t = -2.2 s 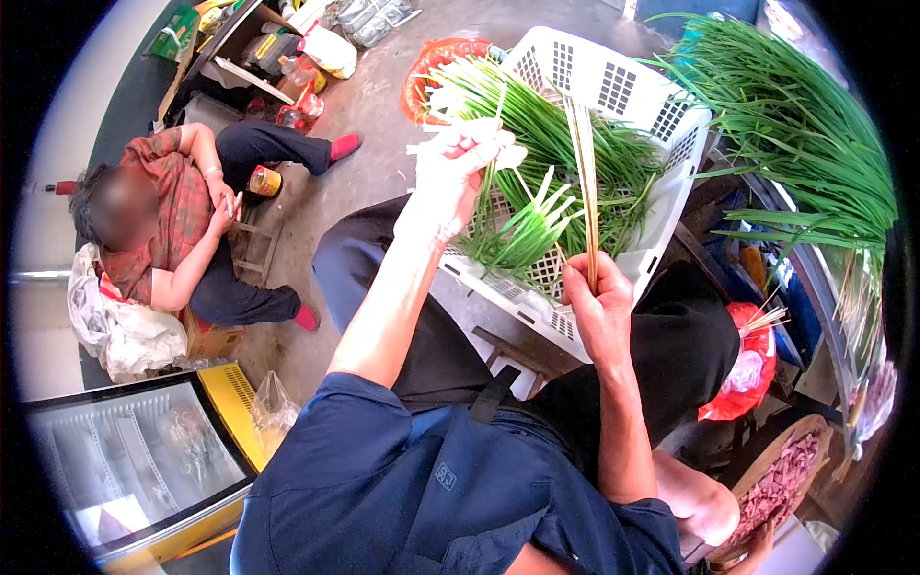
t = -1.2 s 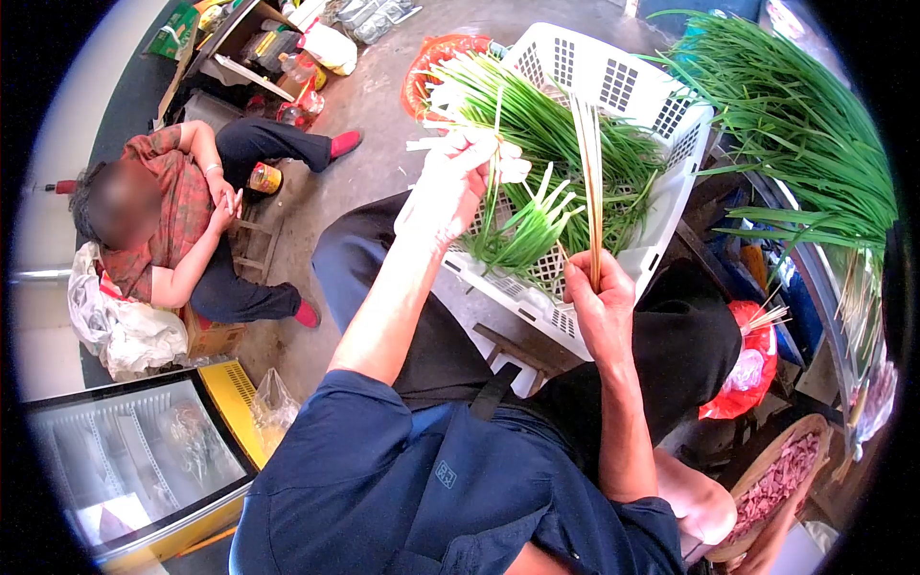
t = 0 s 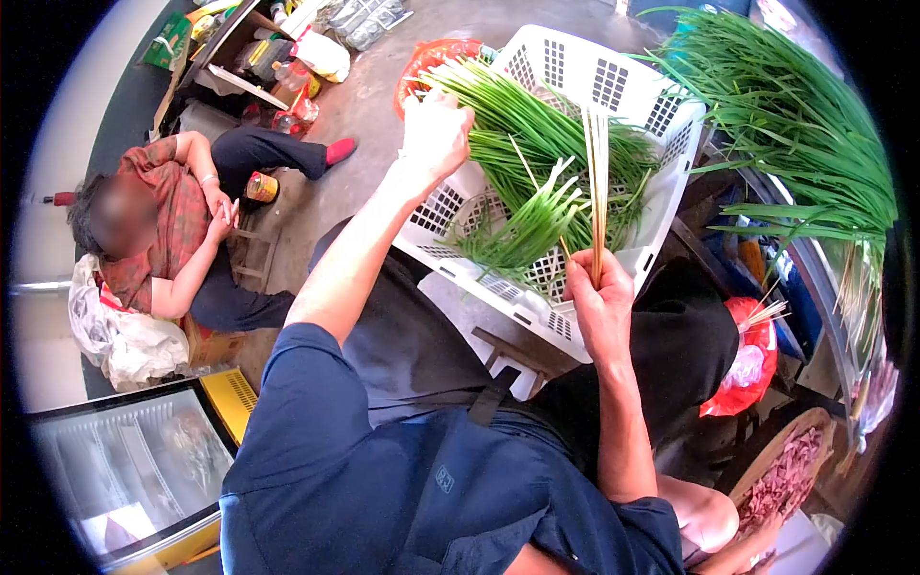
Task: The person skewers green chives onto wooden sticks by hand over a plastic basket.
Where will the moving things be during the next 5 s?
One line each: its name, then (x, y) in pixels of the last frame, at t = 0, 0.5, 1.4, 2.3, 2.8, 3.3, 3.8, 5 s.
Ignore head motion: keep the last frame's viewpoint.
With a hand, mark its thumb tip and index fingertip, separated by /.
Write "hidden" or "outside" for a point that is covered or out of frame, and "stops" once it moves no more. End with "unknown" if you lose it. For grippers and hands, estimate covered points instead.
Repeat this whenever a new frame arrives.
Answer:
single chive stalk: hidden (463, 117) (464, 169) (481, 170) (484, 175) (482, 178) (528, 207) hidden
left hand: (461, 126)/(459, 127) (444, 105)/(435, 97) (457, 120)/(468, 104) (480, 149)/(483, 126) (485, 151)/(487, 132) (475, 151)/(486, 148) (522, 195)/(524, 189) (406, 74)/(408, 67)

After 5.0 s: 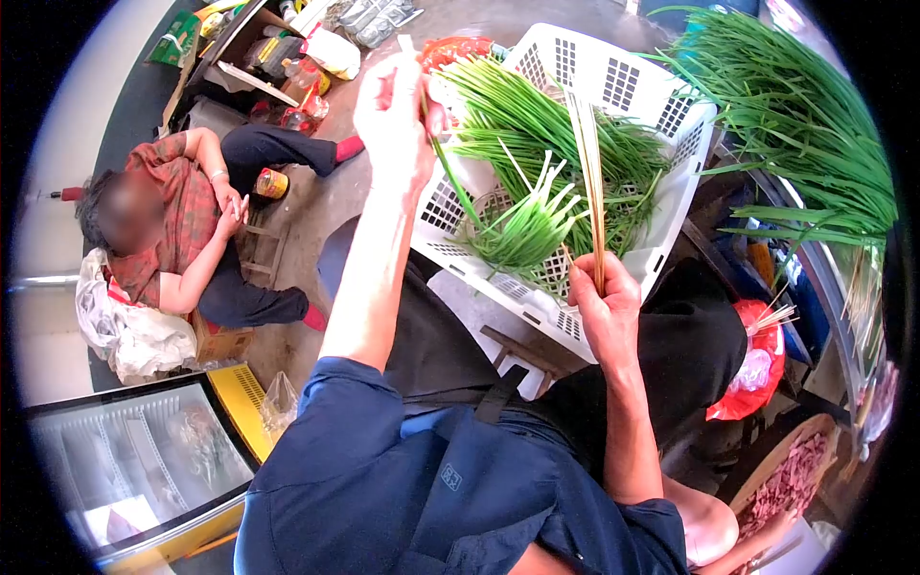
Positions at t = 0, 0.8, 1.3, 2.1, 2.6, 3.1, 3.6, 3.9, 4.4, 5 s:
single chive stalk: (438, 149) (488, 169) (493, 170) (499, 181) hidden hidden hidden hidden hidden hidden
single chive stalk: hidden hidden hidden hidden hidden hidden (399, 98) (444, 163) (485, 180) (490, 173)
left hand: (417, 71)/(419, 64) (488, 146)/(491, 125) (493, 149)/(498, 131) (500, 155)/(490, 121) (495, 158)/(494, 143) (461, 126)/(460, 123) (340, 53)/(343, 51) (447, 97)/(452, 97) (491, 151)/(496, 133) (492, 146)/(496, 126)

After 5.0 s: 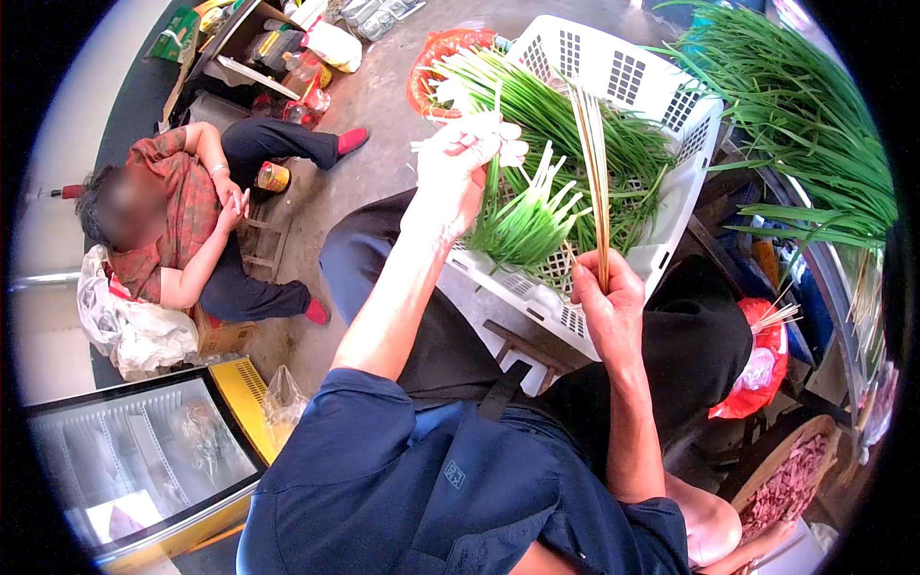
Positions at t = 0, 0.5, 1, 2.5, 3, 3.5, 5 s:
single chive stalk: hidden hidden hidden (480, 125) (430, 127) (478, 173) (495, 172)
left hand: (495, 139)/(499, 118) (497, 137)/(498, 119) (493, 138)/(498, 122) (444, 123)/(435, 129) (371, 50)/(379, 46) (481, 145)/(484, 116) (491, 144)/(500, 131)

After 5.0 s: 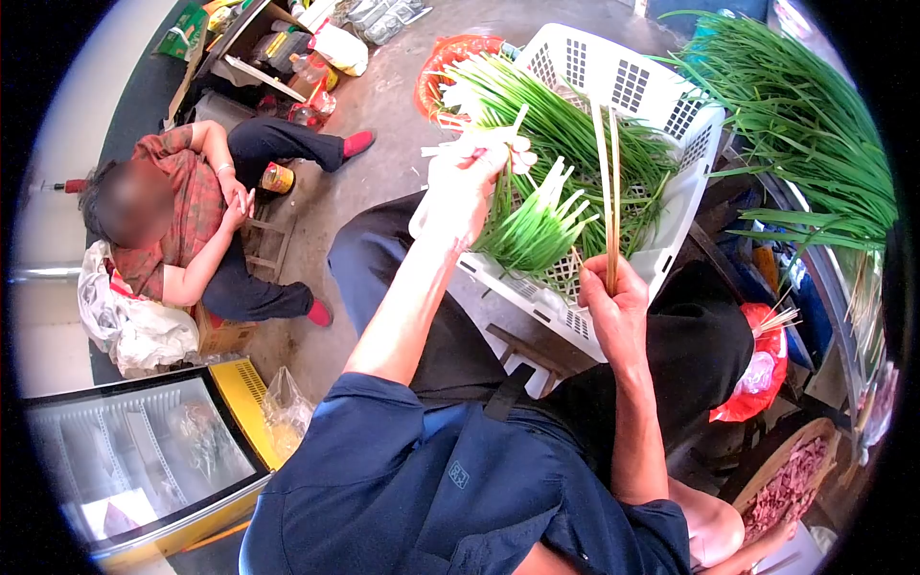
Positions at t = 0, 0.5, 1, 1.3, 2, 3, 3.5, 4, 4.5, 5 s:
bundle of wooden skewers: (611, 204) (625, 207) (626, 208) (634, 209) (623, 207) (604, 204) (601, 204) (603, 204) (606, 203) (613, 209)
skewer threaded with chives: (542, 227) (556, 229) (556, 223) (562, 222) (556, 222) (542, 227) stops
single chive stalk: (506, 175) (547, 209) hidden hidden hidden hidden hidden hidden hidden hidden
single chive stalk: hidden hidden (472, 147) (484, 143) (463, 151) (503, 174) (511, 172) (513, 173) (519, 177) (514, 185)
left hand: (503, 148)/(511, 135) (551, 192)/(544, 159) (437, 156)/(430, 144) (444, 142)/(436, 147) (424, 93)/(433, 97) (505, 149)/(505, 136) (508, 150)/(512, 131) (507, 155)/(508, 135) (514, 160)/(509, 138) (510, 161)/(524, 152)

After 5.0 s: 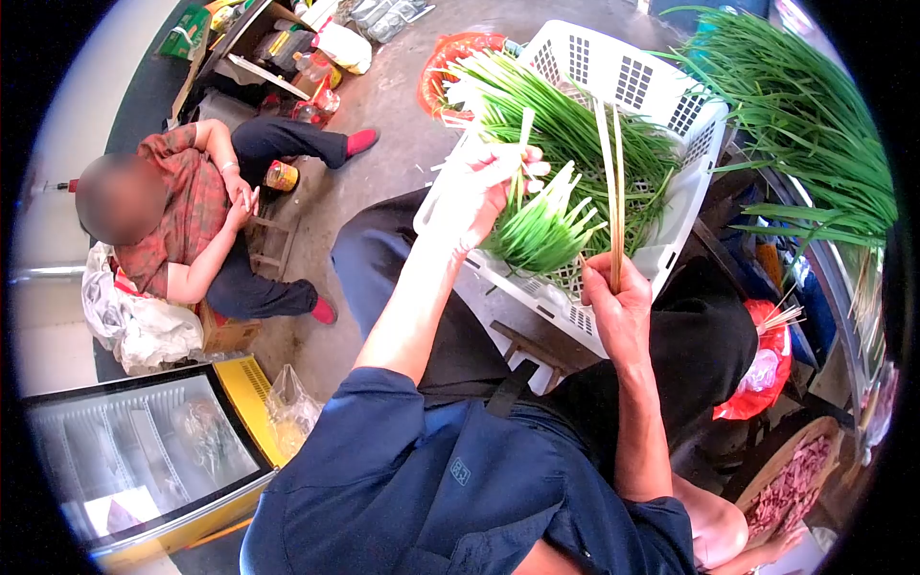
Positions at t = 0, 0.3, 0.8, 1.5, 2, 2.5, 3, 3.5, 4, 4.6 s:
single chive stalk: (517, 180) (547, 204) hidden hidden hidden hidden hidden hidden hidden hidden
single chive stalk: hidden hidden (496, 152) (470, 146) (500, 173) (508, 173) (510, 175) (509, 176) (546, 189) hidden
left hand: (513, 156)/(527, 147) (544, 184)/(550, 177) (453, 169)/(449, 171) (431, 93)/(441, 83) (504, 146)/(508, 128) (513, 149)/(517, 133) (517, 152)/(519, 134) (510, 146)/(504, 115) (547, 182)/(541, 145) (533, 186)/(531, 181)

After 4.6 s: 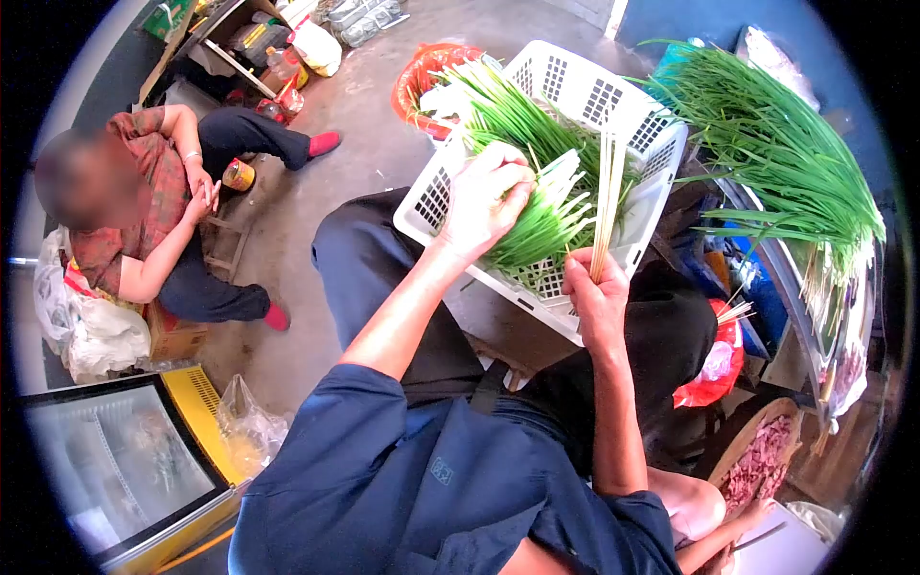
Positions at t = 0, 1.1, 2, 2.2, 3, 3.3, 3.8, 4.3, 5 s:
bundle of wooden skewers: (605, 213) (699, 211) (701, 205) (720, 141) (880, 306) (885, 331) (631, 199) (571, 168) (605, 183)
skewer threaded with chives: (546, 220) (609, 186) (578, 146) (589, 112) hidden hidden hidden hidden hidden
left hand: (528, 185)/(527, 180) (563, 286)/(587, 269) (522, 203)/(519, 186) (526, 216)/(532, 166) (518, 182)/(522, 171) (518, 186)/(521, 176) (515, 203)/(515, 197) (480, 155)/(483, 159) (452, 127)/(452, 120)
right hand: (571, 260)/(569, 264) (649, 244)/(648, 243) (661, 271)/(659, 274) (710, 227)/(715, 230) (868, 290)/(869, 286) (873, 320)/(868, 321) (632, 232)/(616, 234) (570, 204)/(569, 203) (593, 215)/(599, 216)

